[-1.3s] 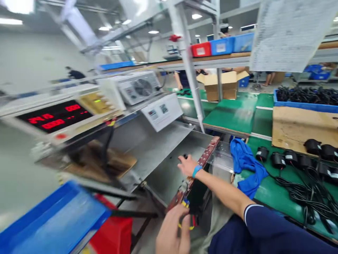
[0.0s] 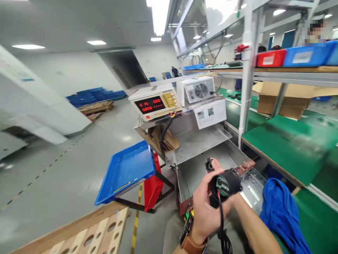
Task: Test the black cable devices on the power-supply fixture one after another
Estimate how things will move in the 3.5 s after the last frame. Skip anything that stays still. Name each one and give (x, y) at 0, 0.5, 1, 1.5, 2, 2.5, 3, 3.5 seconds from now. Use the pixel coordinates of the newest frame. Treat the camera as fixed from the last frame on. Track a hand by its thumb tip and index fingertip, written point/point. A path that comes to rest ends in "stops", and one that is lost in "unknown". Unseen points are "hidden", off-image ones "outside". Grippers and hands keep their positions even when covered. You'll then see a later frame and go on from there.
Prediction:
black pump motor with cable: (226, 184) (194, 169) (198, 170) (204, 162) (203, 164) (205, 170) (206, 170) (203, 168)
black pump head cover with nozzle: (207, 164) (194, 161) (194, 162) (193, 161) (202, 164) hidden hidden hidden
left hand: (233, 198)/(221, 173) (196, 170)/(188, 163) (195, 177)/(193, 163) (215, 191)/(213, 178) (207, 202)/(211, 190) (196, 175)/(196, 178) (199, 178)/(201, 184) (199, 178)/(200, 184)

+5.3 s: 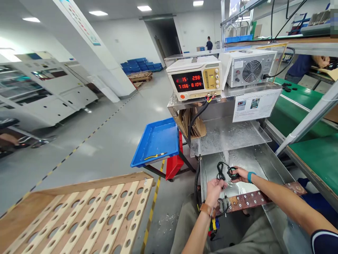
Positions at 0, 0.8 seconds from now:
left hand: (226, 178)/(225, 182) (239, 173)/(236, 165)

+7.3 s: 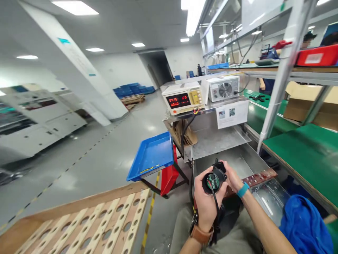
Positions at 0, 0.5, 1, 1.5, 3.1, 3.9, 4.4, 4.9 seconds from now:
black pump motor with cable: (212, 181) (207, 171) (212, 169) (217, 164) (218, 168) (217, 171) (217, 169) (217, 164)
black pump head cover with nozzle: (219, 167) (207, 163) (212, 163) (212, 161) hidden hidden hidden hidden
left hand: (223, 182)/(210, 171) (212, 171)/(204, 164) (213, 174)/(211, 163) (211, 178)/(209, 166) (215, 176)/(215, 183) (215, 177)/(215, 185) (215, 177)/(215, 183) (213, 170)/(213, 168)
right hand: (225, 161)/(218, 161) (210, 164)/(209, 161) (209, 169)/(211, 160) (215, 161)/(215, 157) (217, 170)/(218, 168) (216, 169)/(218, 168) (216, 170)/(218, 169) (217, 164)/(218, 165)

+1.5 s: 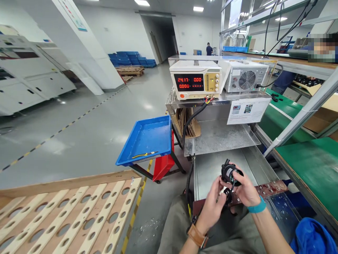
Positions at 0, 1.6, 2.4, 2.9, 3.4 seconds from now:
black pump motor with cable: (231, 174) (223, 171) (222, 174) (222, 172) (223, 166)
left hand: (224, 193)/(220, 174) (222, 182)/(220, 189) (221, 183)/(219, 191) (221, 184)/(219, 189) (218, 173)/(218, 171)
right hand: (233, 172)/(229, 165) (220, 171)/(221, 168) (219, 171)/(221, 170) (220, 171)/(221, 170) (221, 165)/(222, 166)

